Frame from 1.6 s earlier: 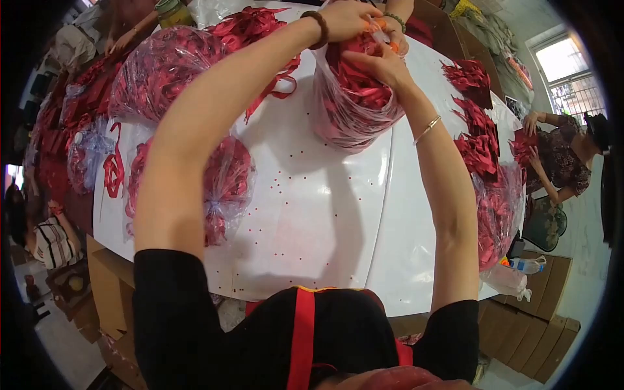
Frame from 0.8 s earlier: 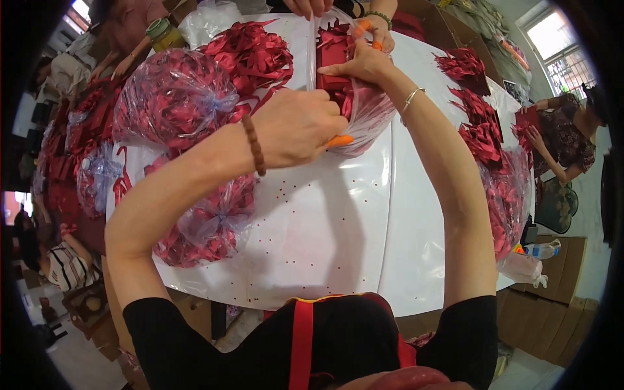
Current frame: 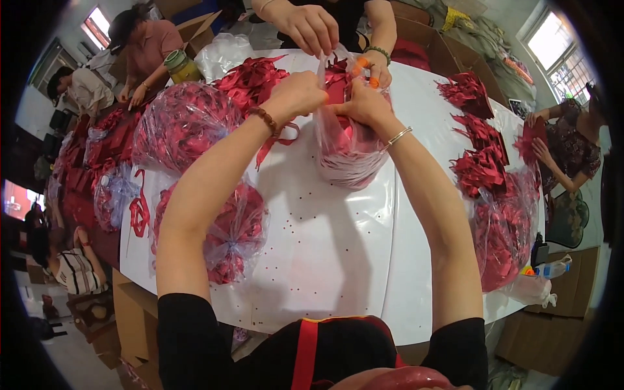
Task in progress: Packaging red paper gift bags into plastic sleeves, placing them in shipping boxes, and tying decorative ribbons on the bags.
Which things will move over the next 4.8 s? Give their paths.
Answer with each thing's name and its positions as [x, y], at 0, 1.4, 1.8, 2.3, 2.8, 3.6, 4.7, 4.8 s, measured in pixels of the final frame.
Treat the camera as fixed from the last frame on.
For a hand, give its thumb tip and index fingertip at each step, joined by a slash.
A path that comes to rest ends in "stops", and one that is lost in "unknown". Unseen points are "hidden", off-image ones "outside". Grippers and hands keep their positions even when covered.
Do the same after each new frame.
clear plastic sleeve packed with a stack of red gift bags: [351, 122] [367, 122] [366, 118] [353, 122] [351, 119] [307, 277] [290, 275] [291, 274]
left hand: [323, 98]/[314, 94] [365, 93]/[360, 90] [361, 100]/[357, 90] [349, 94]/[346, 90] [365, 86]/[350, 92] [310, 224]/[301, 228] [259, 303]/[201, 226] [270, 263]/[231, 210]
right hand: [327, 113]/[356, 89] [399, 83]/[396, 80] [413, 101]/[436, 75] [363, 79]/[357, 83] [380, 66]/[360, 71] [319, 231]/[313, 232] [293, 248]/[284, 245] [295, 245]/[291, 242]

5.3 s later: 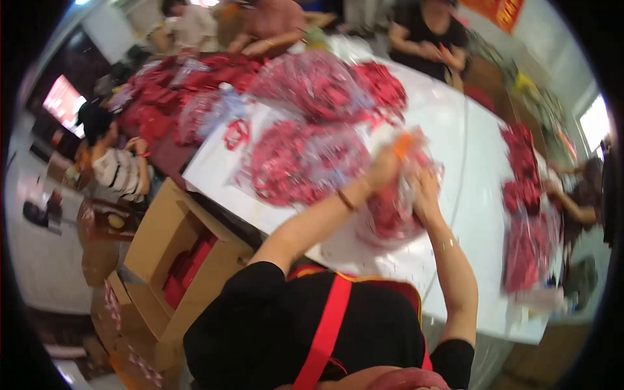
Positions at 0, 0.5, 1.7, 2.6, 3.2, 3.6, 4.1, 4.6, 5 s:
left hand: [409, 141]/[421, 138] [356, 120]/[367, 133] [394, 177]/[393, 114] [385, 129]/[392, 141] [419, 167]/[417, 166] [417, 174]/[412, 169] [408, 149]/[413, 151] [410, 143]/[415, 135] [419, 150]/[420, 156]
right hand: [412, 174]/[405, 170] [465, 169]/[447, 162] [400, 172]/[405, 174] [392, 171]/[393, 170] [461, 159]/[453, 161] [440, 204]/[448, 156] [450, 147]/[436, 136] [417, 150]/[408, 158] [411, 164]/[410, 164]

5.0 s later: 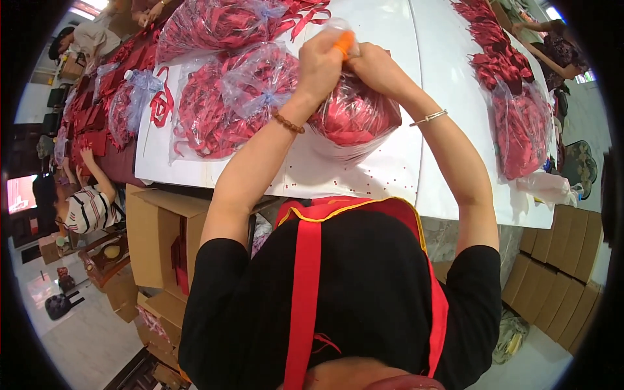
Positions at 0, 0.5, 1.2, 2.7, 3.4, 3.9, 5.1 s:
clear plastic sleeve packed with a stack of red gift bags: [354, 102] [358, 103] [354, 106] [351, 111] [346, 107] [345, 110] [364, 142]
left hand: [348, 40]/[353, 46] [321, 29]/[337, 29] [346, 36]/[353, 44] [359, 35]/[363, 24] [322, 64]/[327, 72] [338, 81]/[346, 53] [358, 133]/[364, 120]
right hand: [346, 59]/[346, 59] [385, 38]/[374, 51] [351, 60]/[348, 52] [346, 68]/[342, 75] [346, 64]/[341, 70] [350, 82]/[351, 74] [383, 128]/[386, 128]

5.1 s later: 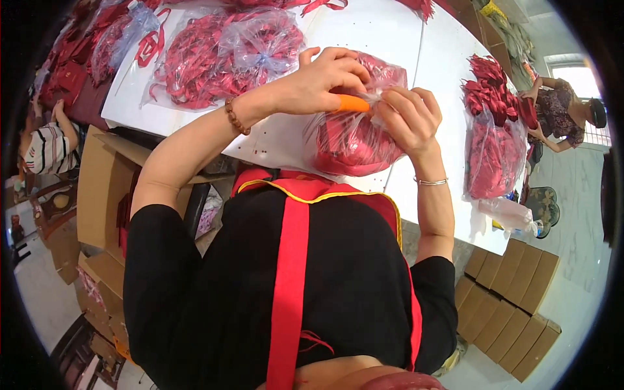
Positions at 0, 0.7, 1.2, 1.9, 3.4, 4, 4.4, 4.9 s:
clear plastic sleeve packed with a stack of red gift bags: [359, 117] [357, 119] [352, 123] [341, 110] [345, 83] [350, 109] [348, 106] [341, 93]
left hand: [355, 107]/[363, 97] [368, 83]/[375, 83] [369, 92]/[366, 83] [354, 65]/[331, 69] [344, 83]/[323, 86] [361, 100]/[333, 96] [316, 111]/[296, 96] [297, 92]/[277, 91]
right hand: [382, 108]/[386, 108] [380, 107]/[387, 114] [382, 108]/[386, 108] [365, 108]/[358, 99] [372, 127]/[374, 123] [371, 172]/[386, 166] [379, 164]/[396, 160] [384, 142]/[396, 143]

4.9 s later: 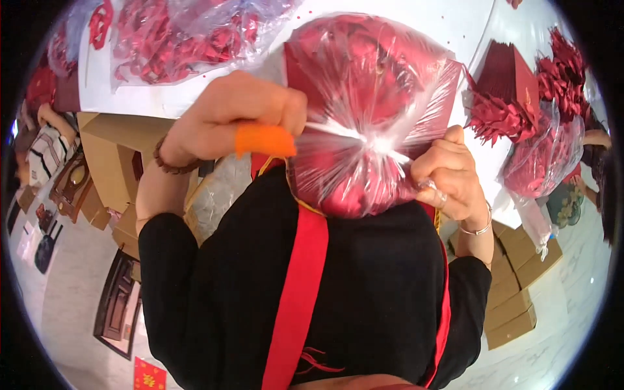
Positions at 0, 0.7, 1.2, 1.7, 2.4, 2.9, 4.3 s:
clear plastic sleeve packed with a stack of red gift bags: [369, 112] [369, 159] [379, 156] [379, 166] [381, 144] [385, 142] [381, 148]
left hand: [283, 145]/[249, 135] [323, 114]/[319, 129] [364, 169]/[353, 165] [396, 150]/[438, 127] [380, 80]/[380, 77] [395, 131]/[402, 116] [368, 126]/[375, 120]
right hand: [415, 197]/[433, 191] [397, 213]/[383, 180] [394, 136]/[388, 108] [379, 138]/[379, 118] [390, 137]/[394, 134] [384, 140]/[387, 126] [405, 130]/[411, 140]

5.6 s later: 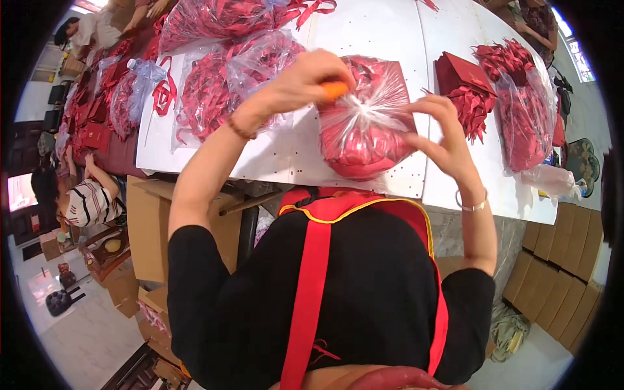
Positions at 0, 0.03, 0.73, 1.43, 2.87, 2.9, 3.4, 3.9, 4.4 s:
left hand: [343, 90]/[348, 81] [330, 74]/[339, 63] [327, 88]/[310, 97] [344, 72]/[334, 54] [352, 71]/[339, 55] [355, 73]/[340, 56] [362, 73]/[343, 45] [370, 97]/[366, 61] [326, 80]/[322, 81]
right hand: [400, 141]/[410, 111] [407, 155]/[425, 107] [417, 107]/[404, 109] [396, 87]/[400, 78] [386, 106]/[414, 94] [387, 107]/[414, 94] [399, 69]/[414, 73] [367, 129]/[378, 99] [412, 112]/[427, 106]

